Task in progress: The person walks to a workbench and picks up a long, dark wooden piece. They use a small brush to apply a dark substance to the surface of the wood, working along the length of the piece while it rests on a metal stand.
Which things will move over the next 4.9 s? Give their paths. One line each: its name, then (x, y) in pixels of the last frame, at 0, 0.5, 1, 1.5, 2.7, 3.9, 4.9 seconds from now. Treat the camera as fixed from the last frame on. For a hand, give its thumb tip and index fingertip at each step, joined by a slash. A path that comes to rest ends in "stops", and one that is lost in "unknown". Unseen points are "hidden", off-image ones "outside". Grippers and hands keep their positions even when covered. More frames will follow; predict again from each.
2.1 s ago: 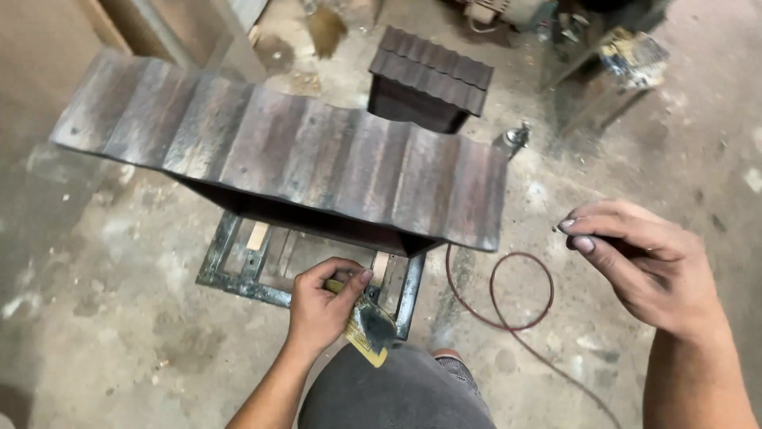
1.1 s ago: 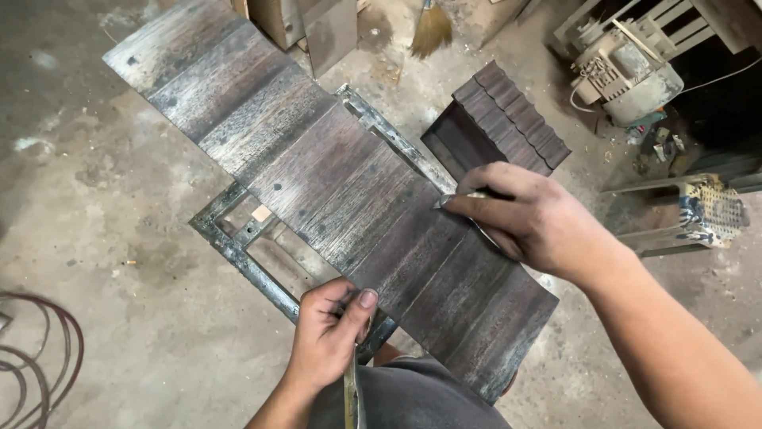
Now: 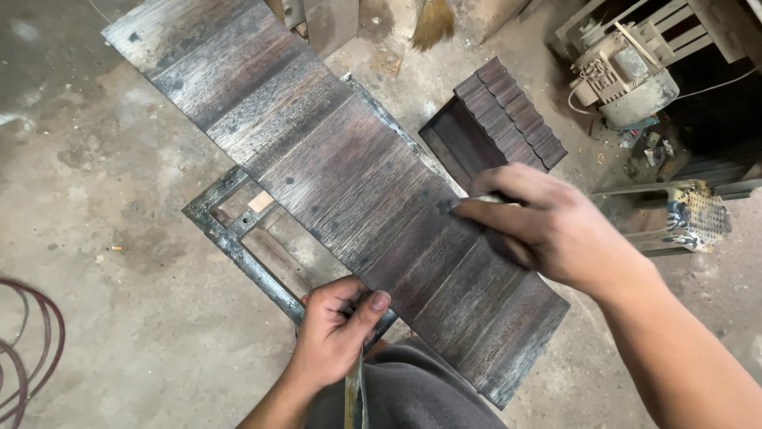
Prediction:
yellow sandpaper piece with dark putty: (356, 393) (336, 394) (333, 397) (339, 391) (344, 390) (360, 386) (280, 343)
small thin applicator tool: (476, 200) (414, 268) (415, 269) (436, 291) (442, 287) (505, 237) outside
left hand: (382, 296)/(367, 328) (363, 280)/(357, 317) (363, 281)/(357, 319) (370, 284)/(353, 313) (380, 284)/(344, 315) (384, 289)/(354, 319) (234, 291)/(274, 306)
right hand: (475, 227)/(457, 214) (412, 298)/(393, 279) (418, 293)/(391, 278) (440, 320)/(409, 298) (443, 322)/(418, 306) (514, 266)/(475, 246) outside

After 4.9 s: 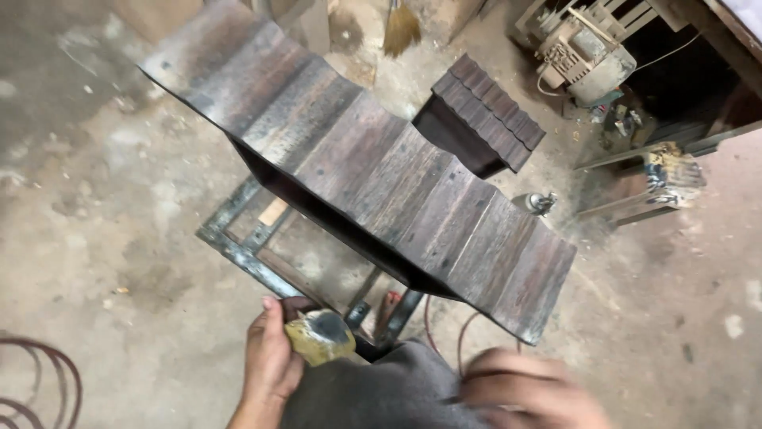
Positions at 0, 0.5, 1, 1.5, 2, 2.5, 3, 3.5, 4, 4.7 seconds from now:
yellow sandpaper piece with dark putty: (319, 336) (358, 338) (355, 327) (360, 328) (377, 323) (434, 363) (449, 370) (450, 382) stops
small thin applicator tool: (467, 402) (393, 360) (392, 331) (385, 320) (402, 328) (498, 269) (490, 266) (560, 198) (527, 203) (553, 212)
left hand: (269, 294)/(307, 303) (338, 328)/(339, 323) (342, 332)/(345, 303) (352, 338)/(355, 304) (365, 334)/(372, 308) (420, 353)/(424, 285) (435, 354)/(440, 284) (439, 365)/(449, 300) (444, 364)/(448, 301) (453, 370)/(461, 310)
right hand: (485, 411)/(464, 397) (385, 368)/(374, 359) (390, 339)/(376, 328) (383, 328)/(372, 317) (408, 342)/(395, 338) (506, 292)/(485, 280) (506, 297)/(472, 276) (558, 218)/(542, 210) (528, 221)/(506, 215) (562, 232)/(529, 224)

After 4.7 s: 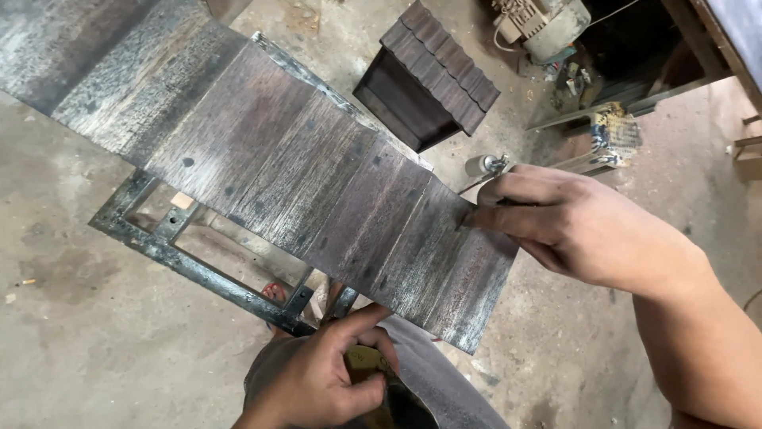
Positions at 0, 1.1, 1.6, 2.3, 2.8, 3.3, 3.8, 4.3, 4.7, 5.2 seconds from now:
yellow sandpaper piece with dark putty: (383, 391) (389, 386) (393, 385) (401, 392) (399, 394) (399, 393) (355, 330) (355, 350) (338, 353) (350, 364)
small thin applicator tool: (491, 206) (488, 212) (493, 211) (451, 290) (452, 294) (499, 267) (514, 390) (404, 363) (375, 358) (386, 360)
left hand: (383, 380)/(394, 308) (382, 368)/(394, 360) (385, 371)/(398, 344) (387, 373)/(405, 311) (386, 370)/(406, 317) (383, 367)/(400, 312) (341, 323)/(332, 324) (341, 353)/(355, 319) (326, 355)/(337, 317) (336, 364)/(355, 336)
right hand: (501, 231)/(463, 220) (491, 240)/(458, 228) (515, 226)/(451, 219) (456, 323)/(416, 298) (449, 312)/(412, 298) (495, 305)/(487, 305) (511, 406)/(511, 386) (407, 380)/(398, 362) (385, 377)/(369, 358) (389, 377)/(370, 359)

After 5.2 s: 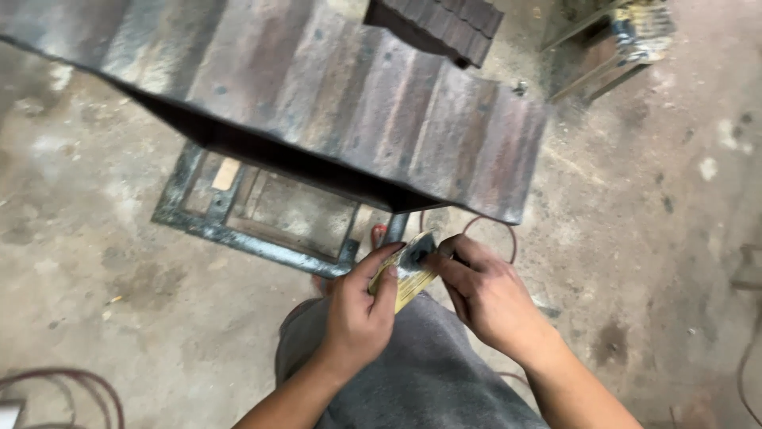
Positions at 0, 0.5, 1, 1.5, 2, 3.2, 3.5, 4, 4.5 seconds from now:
yellow sandpaper piece with dark putty: (406, 271) (460, 292) (479, 286) (483, 291) (487, 289) (489, 285) (491, 286) (486, 279) (485, 278)
small thin applicator tool: (438, 259) (568, 181) (521, 176) (562, 102) (539, 100) (521, 175) (594, 92) (571, 103) (598, 85)
left hand: (394, 270)/(406, 248) (441, 279)/(448, 222) (462, 271)/(465, 231) (468, 268)/(470, 239) (467, 273)/(477, 263) (465, 269)/(481, 253) (467, 267)/(482, 257) stops
right hand: (445, 273)/(423, 261) (569, 204)/(538, 197) (533, 192)/(496, 190) (567, 114)/(542, 112) (546, 113)/(514, 115) (524, 191)/(497, 187) (596, 108)/(561, 117) (577, 120)/(530, 126) (595, 111)/(563, 127)

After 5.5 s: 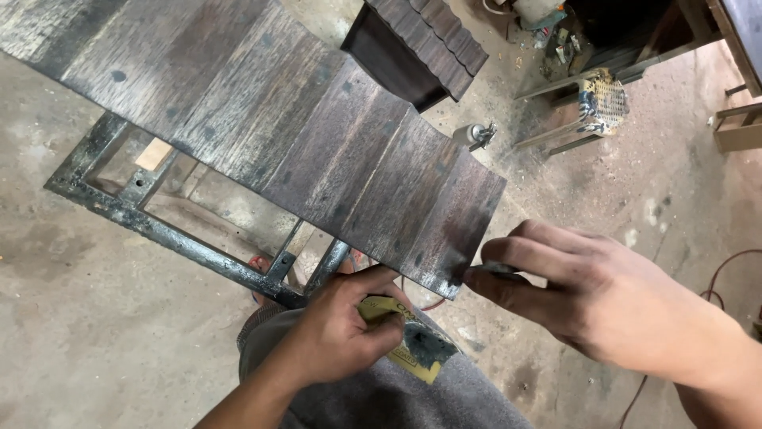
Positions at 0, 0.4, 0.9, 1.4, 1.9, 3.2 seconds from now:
large dark wooden house-shaped piece with scalloped roof: (202, 77) (202, 77) (202, 77) (202, 77) (223, 74) outside
yellow sandpaper piece with dark putty: (414, 341) (412, 339) (284, 309) (153, 387) (3, 108) outside
small thin applicator tool: (498, 269) (491, 271) (542, 253) (505, 301) (411, 267) (461, 151)
left hand: (397, 322)/(405, 319) (395, 322)/(401, 319) (267, 292)/(285, 283) (157, 284)/(139, 324) (24, 23)/outside outside
right hand: (504, 299)/(465, 277) (509, 284)/(456, 286) (554, 269)/(552, 249) (494, 308)/(506, 272) (415, 259)/(418, 260) (455, 136)/(460, 134)

